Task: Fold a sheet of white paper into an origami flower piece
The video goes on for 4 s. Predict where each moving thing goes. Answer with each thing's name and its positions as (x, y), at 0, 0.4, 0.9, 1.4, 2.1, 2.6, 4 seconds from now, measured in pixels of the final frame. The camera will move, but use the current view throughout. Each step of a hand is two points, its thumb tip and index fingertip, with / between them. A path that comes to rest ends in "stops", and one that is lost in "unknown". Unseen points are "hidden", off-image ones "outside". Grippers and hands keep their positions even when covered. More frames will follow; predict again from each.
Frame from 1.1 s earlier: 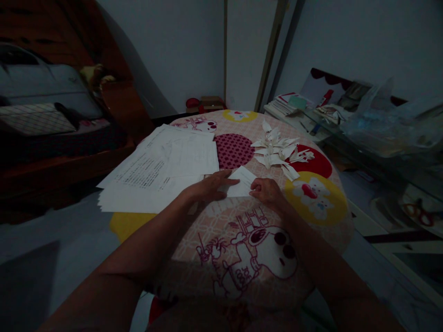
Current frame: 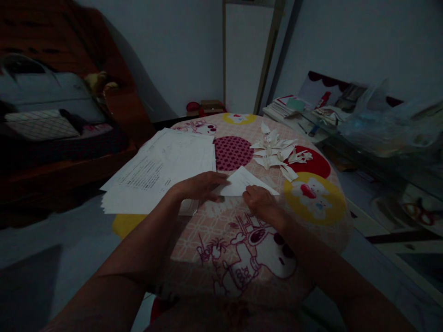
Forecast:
white folding paper sheet: (242, 182) (239, 182) (249, 189) (246, 187) (239, 186) (239, 185) (236, 204)
left hand: (221, 200)/(233, 185) (221, 191)/(233, 169) (224, 171)/(231, 172) (227, 173)/(233, 167) (227, 173)/(233, 163) (228, 174)/(233, 162) (239, 189)/(246, 169)
right hand: (249, 198)/(246, 200) (254, 191)/(252, 195) (266, 182)/(261, 182) (264, 184)/(259, 184) (259, 188)/(252, 188) (257, 189)/(250, 189) (252, 195)/(244, 181)

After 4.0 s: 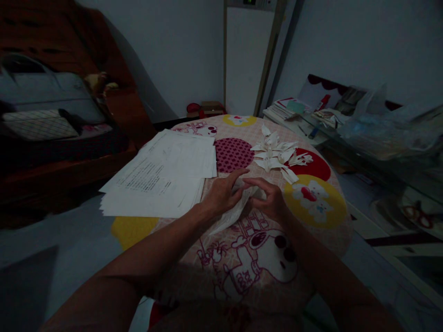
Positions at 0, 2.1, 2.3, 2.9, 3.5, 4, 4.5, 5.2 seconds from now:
white folding paper sheet: (237, 207) (248, 192) (248, 191) (247, 194) (247, 193) (247, 192) (247, 193) (252, 193)
left hand: (240, 191)/(247, 171) (230, 202)/(216, 205) (232, 194)/(220, 199) (231, 190)/(224, 193) (231, 190)/(224, 192) (230, 189)/(224, 192) (231, 188)/(233, 183) (242, 201)/(250, 193)
right hand: (253, 197)/(245, 184) (270, 202)/(281, 207) (269, 198)/(283, 202) (268, 197)/(271, 202) (267, 196)/(271, 200) (267, 196)/(270, 199) (267, 195)/(270, 199) (265, 191)/(264, 192)

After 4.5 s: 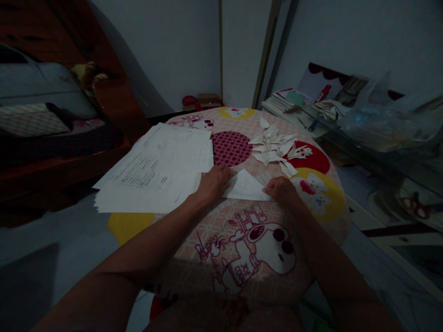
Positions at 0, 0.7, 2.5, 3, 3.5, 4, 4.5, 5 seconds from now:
white folding paper sheet: (245, 187) (250, 187) (246, 186) (244, 187) (244, 188) (243, 192) (243, 196) (238, 183)
left hand: (228, 183)/(231, 178) (240, 196)/(248, 188) (233, 197)/(244, 185) (210, 196)/(233, 182) (214, 179)/(226, 174) (230, 186)/(237, 174) (231, 189)/(240, 173) (231, 171)/(227, 170)
right hand: (265, 190)/(268, 193) (263, 185)/(262, 186) (254, 201)/(256, 200) (259, 200)/(260, 200) (278, 191)/(279, 193) (258, 190)/(253, 184) (253, 190)/(250, 181) (262, 184)/(257, 179)

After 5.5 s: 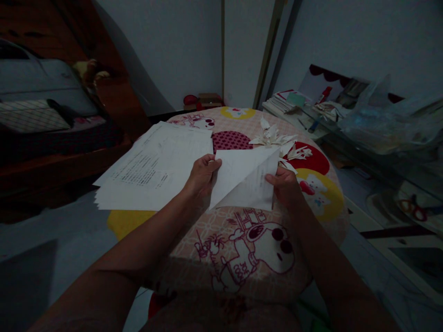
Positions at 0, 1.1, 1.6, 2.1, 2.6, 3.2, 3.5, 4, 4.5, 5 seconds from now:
left hand: (223, 162)/(219, 160) (246, 204)/(250, 202) (227, 192)/(226, 190) (225, 182)/(217, 186) (224, 181)/(218, 185) (223, 182)/(218, 188) (224, 182)/(218, 188) (223, 181)/(217, 188) (223, 182)/(217, 188) (226, 188)/(238, 181)
right hand: (265, 179)/(262, 172) (273, 185)/(268, 178) (268, 196)/(266, 197) (264, 185)/(264, 175) (264, 184)/(263, 181) stops

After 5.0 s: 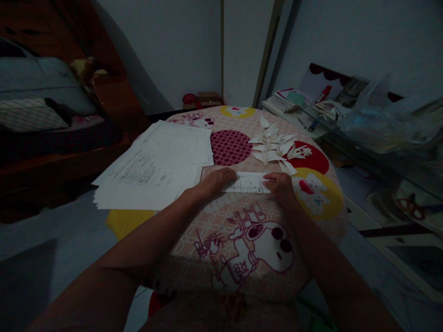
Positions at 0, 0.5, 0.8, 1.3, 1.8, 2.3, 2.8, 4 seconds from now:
white folding paper sheet: (246, 182) (249, 182) (246, 181) (246, 183) (248, 183) (243, 183) (243, 183) (262, 184)
left hand: (226, 188)/(237, 180) (232, 193)/(246, 192) (230, 194)/(244, 195) (229, 194)/(243, 196) (229, 195)/(243, 196) (224, 194)/(230, 199) (214, 186)/(217, 186) (235, 175)/(239, 177)
right hand: (264, 182)/(262, 178) (265, 179)/(262, 174) (250, 190)/(246, 190) (255, 193)/(253, 194) (270, 187)/(269, 188) (253, 193)/(253, 192) (266, 181)/(266, 181) (266, 178)/(264, 161)

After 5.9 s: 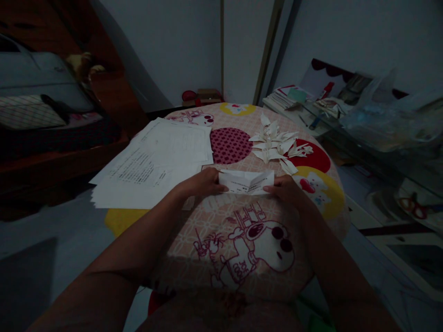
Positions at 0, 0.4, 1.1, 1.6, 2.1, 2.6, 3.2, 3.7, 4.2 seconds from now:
left hand: (227, 188)/(220, 191) (226, 182)/(217, 186) (224, 182)/(218, 188) (224, 182)/(218, 188) (224, 182)/(219, 186) (230, 187)/(246, 181) (228, 192)/(246, 193) stops
right hand: (264, 188)/(273, 195) (264, 185)/(270, 191) (266, 184)/(270, 190) (266, 183)/(270, 190) (266, 183)/(271, 190) (266, 183)/(270, 187) (253, 188)/(250, 190) (253, 193)/(252, 194) (279, 191)/(278, 192)

